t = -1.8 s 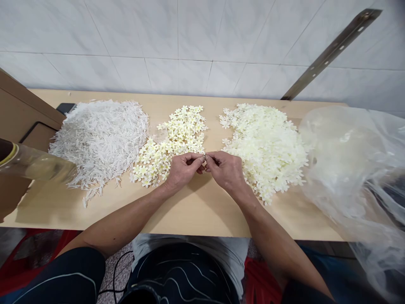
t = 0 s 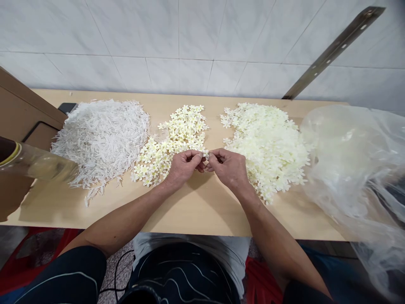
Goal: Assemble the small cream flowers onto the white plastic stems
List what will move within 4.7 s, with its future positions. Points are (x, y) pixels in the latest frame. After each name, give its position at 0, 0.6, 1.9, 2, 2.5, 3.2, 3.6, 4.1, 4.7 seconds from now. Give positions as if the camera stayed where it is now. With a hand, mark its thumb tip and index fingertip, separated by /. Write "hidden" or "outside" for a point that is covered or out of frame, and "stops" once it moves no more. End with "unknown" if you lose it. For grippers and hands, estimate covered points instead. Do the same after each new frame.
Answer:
right hand: (212, 156)/(207, 158) (218, 152)/(215, 153) (209, 155)/(207, 157) (210, 156)/(207, 159) (213, 155)/(209, 158) (210, 153)/(209, 152) (212, 155)/(208, 156) (212, 155)/(208, 158) (222, 146)/(220, 153)

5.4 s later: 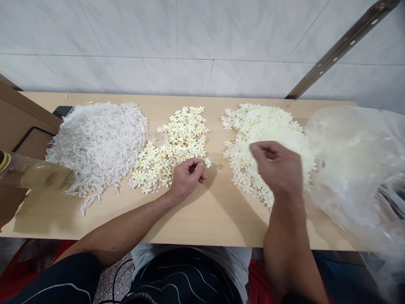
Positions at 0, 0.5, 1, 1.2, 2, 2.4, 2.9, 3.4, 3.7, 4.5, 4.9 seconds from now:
right hand: (253, 149)/(253, 149) (212, 161)/(210, 163) (209, 162)/(208, 164) (210, 164)/(207, 166) (210, 163)/(209, 166) (212, 165)/(209, 169) (206, 162)/(205, 163) (211, 161)/(209, 166) (216, 158)/(216, 162) (220, 158)/(221, 159) (223, 157)/(224, 158)

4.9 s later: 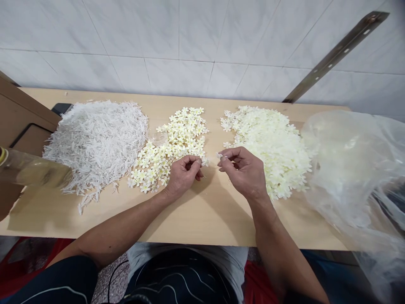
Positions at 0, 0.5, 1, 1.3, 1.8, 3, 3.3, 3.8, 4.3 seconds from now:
small cream flower on white stem: (204, 160) (207, 160) (209, 167) hidden hidden hidden (202, 160) (200, 155) (203, 158)
left hand: (203, 159)/(202, 165) (205, 161)/(204, 166) (209, 166)/(208, 172) (216, 185)/(217, 184) (223, 209)/(224, 210) (210, 173)/(213, 169) (204, 165)/(208, 152) (204, 156)/(202, 154) (203, 154)/(200, 163)
right hand: (222, 158)/(223, 158) (283, 149)/(286, 138) (210, 166)/(217, 169) (243, 150)/(246, 156) (226, 153)/(226, 151) (202, 169)/(198, 166) (202, 158)/(203, 158) (205, 157)/(202, 157) (205, 162)/(202, 154)

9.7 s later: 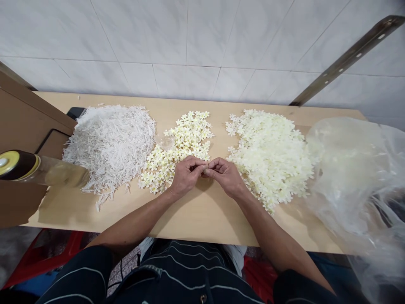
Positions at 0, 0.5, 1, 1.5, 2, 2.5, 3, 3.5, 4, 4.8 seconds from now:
right hand: (206, 171)/(210, 168) (210, 164)/(210, 160) (211, 164)/(212, 163) (213, 167)/(210, 166) (208, 168)/(204, 162) (208, 162)/(207, 161) (215, 162)/(214, 162) (208, 168)/(208, 167) stops

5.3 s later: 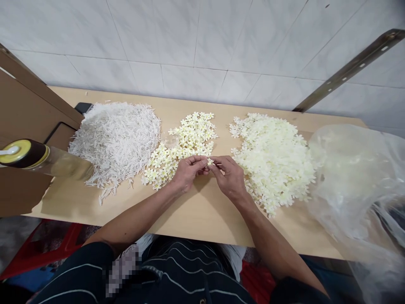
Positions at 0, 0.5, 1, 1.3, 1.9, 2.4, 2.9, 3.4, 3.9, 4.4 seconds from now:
left hand: (209, 160)/(208, 160) (210, 159)/(209, 164) (209, 160)/(210, 169) (211, 159)/(210, 169) (209, 158)/(207, 164) (212, 164)/(210, 167) (211, 162)/(208, 168) (210, 167)/(206, 174) (210, 166)/(206, 173) (211, 159)/(208, 165)
right hand: (211, 165)/(208, 159) (214, 166)/(211, 165) (210, 166)/(206, 162) (211, 166)/(207, 163) (212, 163)/(213, 159) (215, 164)/(214, 162) (209, 149)/(206, 146) (170, 150)/(174, 149) (165, 142)/(168, 143) (218, 152)/(218, 150)

